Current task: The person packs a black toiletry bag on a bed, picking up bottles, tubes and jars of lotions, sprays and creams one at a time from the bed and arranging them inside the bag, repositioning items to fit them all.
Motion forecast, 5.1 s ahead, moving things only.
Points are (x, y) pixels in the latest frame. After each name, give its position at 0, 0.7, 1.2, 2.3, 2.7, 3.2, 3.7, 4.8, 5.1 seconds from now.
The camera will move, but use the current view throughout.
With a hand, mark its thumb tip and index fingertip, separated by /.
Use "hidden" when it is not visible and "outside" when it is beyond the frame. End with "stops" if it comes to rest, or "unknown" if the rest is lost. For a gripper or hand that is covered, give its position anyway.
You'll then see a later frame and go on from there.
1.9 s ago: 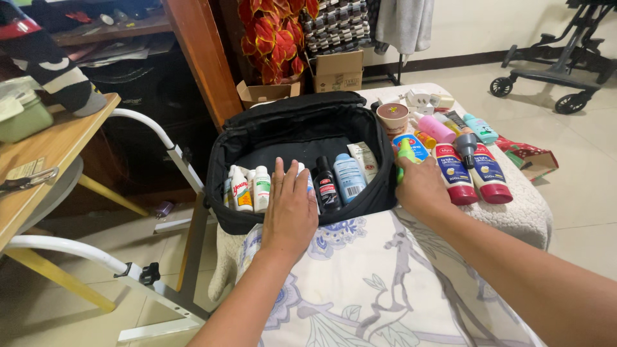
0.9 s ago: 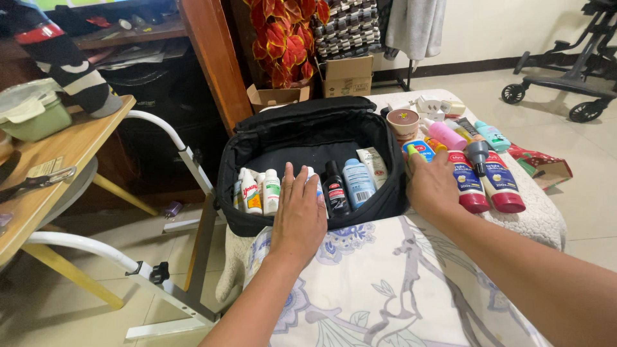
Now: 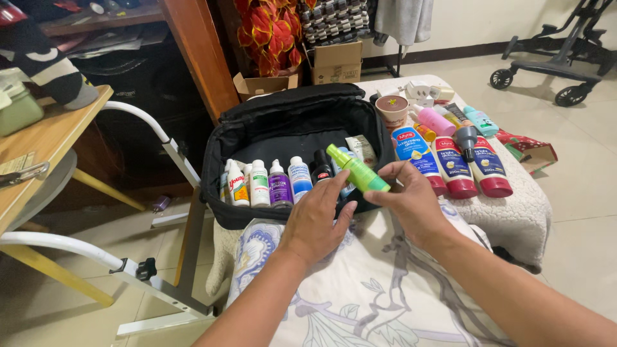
lime green spray bottle: (360, 172) (344, 176) (282, 158) (218, 184) (220, 185) (223, 183) stops
left hand: (353, 203)/(345, 170) (357, 201)/(351, 168) (295, 178)/(280, 145) (219, 194)/(213, 181) (225, 195)/(226, 163) (225, 197)/(232, 166) (272, 173)/(261, 154) (330, 193)/(320, 173) (330, 195)/(320, 174)
right hand: (368, 195)/(380, 175) (358, 219)/(363, 194) (344, 224)/(344, 204) (346, 221)/(347, 209) (348, 222)/(348, 209) (348, 222)/(346, 209) (347, 221)/(346, 208) (451, 156)/(455, 148) (407, 176)/(415, 154)

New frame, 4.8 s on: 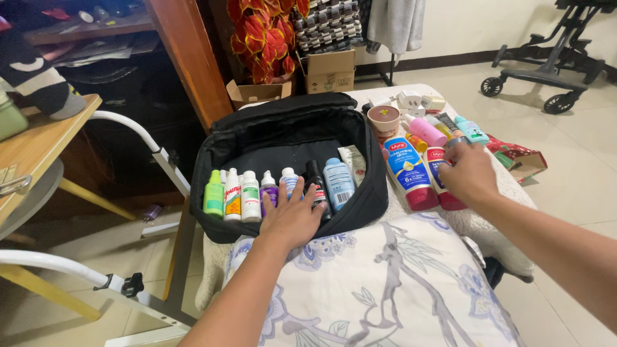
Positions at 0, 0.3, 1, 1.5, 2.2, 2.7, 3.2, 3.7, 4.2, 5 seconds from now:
Myra lotion bottle with navy label: (439, 173) (439, 173) (439, 173) (441, 176) (373, 165) (290, 196) (283, 189) (268, 194) (268, 188) (357, 165)
left hand: (322, 205)/(312, 184) (322, 207)/(312, 185) (320, 207)/(313, 185) (321, 208)/(313, 185) (316, 197)/(312, 182) (318, 194)/(317, 171) (302, 175)/(298, 174) (279, 189)/(261, 185) (297, 200)/(288, 174) (362, 170)/(333, 146)
right hand: (444, 166)/(447, 158) (400, 187)/(408, 164) (401, 180)/(416, 166) (432, 187)/(464, 175) (400, 164)/(394, 162) (345, 203)/(342, 187) (326, 221)/(329, 194) (332, 236)/(326, 220) (332, 236)/(328, 224) (378, 207)/(370, 191)

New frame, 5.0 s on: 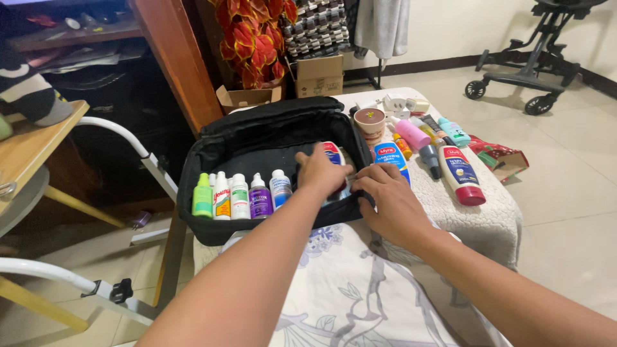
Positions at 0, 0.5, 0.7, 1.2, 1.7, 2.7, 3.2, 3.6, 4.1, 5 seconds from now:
Myra lotion bottle with navy label: (334, 162) (345, 167) (348, 168) (347, 167) (347, 165) (348, 165) (353, 166) (347, 167) (344, 167) (337, 167)
Myra lotion bottle with navy label: (461, 174) (461, 174) (461, 174) (461, 174) (461, 174) (461, 174) (461, 173) (461, 167) (349, 148) (320, 170)
left hand: (349, 170)/(321, 148) (347, 184)/(343, 187) (350, 188)/(352, 180) (349, 193)/(347, 173) (350, 199)/(352, 158) (346, 196)/(345, 160) (351, 198)/(350, 158) (353, 188)/(345, 169) (332, 161)/(328, 146) (318, 200)/(304, 166)
right hand: (364, 206)/(355, 190) (363, 202)/(359, 193) (365, 194)/(361, 188) (363, 194)/(362, 187) (364, 197)/(360, 190) (410, 164)/(408, 156) (453, 179)/(476, 184) (444, 172)/(459, 173) (360, 159)/(365, 144) (338, 190)/(334, 164)

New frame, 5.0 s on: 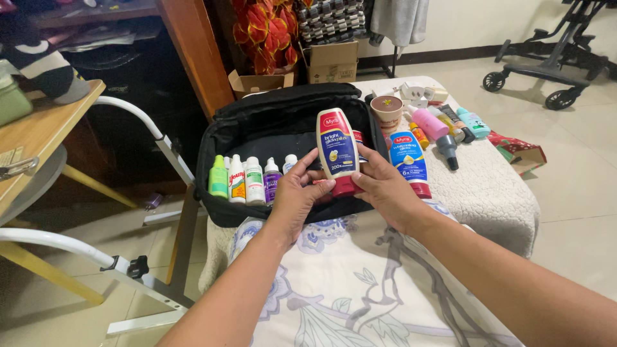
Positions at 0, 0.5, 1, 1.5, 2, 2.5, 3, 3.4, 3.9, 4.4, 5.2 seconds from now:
Myra lotion bottle with navy label: (359, 143) (359, 143) (356, 149) (354, 148) (355, 140) (334, 150) (326, 155) (309, 153) (313, 161) (313, 164) (318, 167)
Myra lotion bottle with navy label: (338, 151) (317, 156) (331, 161) (296, 151) (294, 159) (286, 165) (295, 166) (285, 168) stops
large Myra lotion bottle with light blue label: (410, 164) (410, 164) (410, 164) (410, 164) (410, 164) (410, 164) (410, 164) (410, 164) (410, 164) (410, 164) (399, 142)
left hand: (334, 183)/(321, 149) (322, 170)/(300, 150) (347, 188)/(328, 158) (274, 139)/(262, 142) (285, 129)/(280, 127) (282, 148)/(268, 130) (305, 175)/(291, 150) (299, 179)/(284, 161) (293, 180)/(277, 160) (295, 186)/(279, 172) (329, 200)/(318, 157)
right hand: (354, 173)/(351, 148) (385, 172)/(377, 159) (351, 189)/(354, 153) (351, 183)/(364, 155) (363, 152)/(373, 151) (358, 107)/(352, 121) (326, 104)/(335, 122) (314, 187)/(311, 155) (293, 203)/(311, 199) (302, 212)/(313, 202) (377, 155)/(387, 142)

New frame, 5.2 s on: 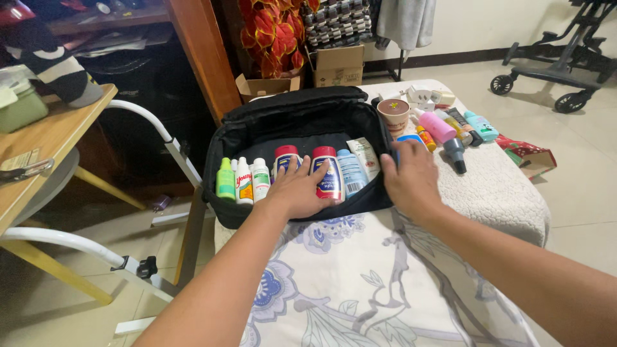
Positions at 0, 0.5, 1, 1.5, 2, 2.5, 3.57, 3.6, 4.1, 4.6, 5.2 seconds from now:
large Myra lotion bottle with light blue label: (409, 146) (415, 162) (426, 124) (367, 140) (359, 145) (363, 148) (350, 141) (351, 144) (356, 151) (361, 143) (356, 137)
left hand: (338, 203)/(326, 160) (337, 194)/(334, 167) (337, 196)/(333, 168) (330, 192)/(341, 153) (343, 194)/(351, 154) (348, 210)/(356, 192) (349, 198)/(357, 162) (350, 201)/(356, 163) (339, 219)/(370, 191) (349, 205)/(349, 201) (341, 188)/(337, 179)
right hand: (385, 158)/(395, 145) (400, 197)/(434, 165) (404, 163)/(451, 119) (363, 193)/(399, 131) (360, 196)/(385, 142) (359, 165)/(363, 144) (351, 143)/(367, 120) (351, 145)/(368, 120) (354, 163)/(364, 153) (345, 189)/(341, 156) (353, 183)/(352, 156)

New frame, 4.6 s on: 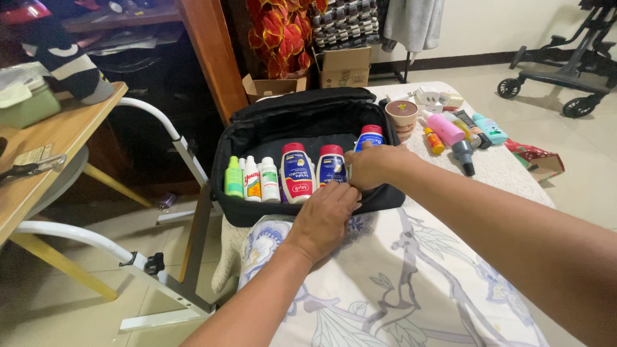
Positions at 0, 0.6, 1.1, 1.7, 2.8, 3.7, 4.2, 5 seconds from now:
Myra lotion bottle with navy label: (297, 173) (297, 173) (297, 173) (297, 173) (297, 173) (298, 169) (303, 134) (336, 126)
large Myra lotion bottle with light blue label: (368, 145) (363, 139) (339, 110) (313, 101) (327, 128) (334, 125) stops
left hand: (355, 207)/(356, 203) (348, 189)/(344, 180) (308, 170)/(298, 151) (267, 102)/(278, 114) (303, 143)/(285, 128) (308, 144)/(299, 143) (290, 119)/(286, 125) (326, 152)/(322, 121)
right hand: (351, 191)/(347, 158) (359, 185)/(359, 158) (372, 120)/(360, 90) (353, 120)/(344, 98) (391, 147)/(397, 138) (388, 149)/(384, 149) stops

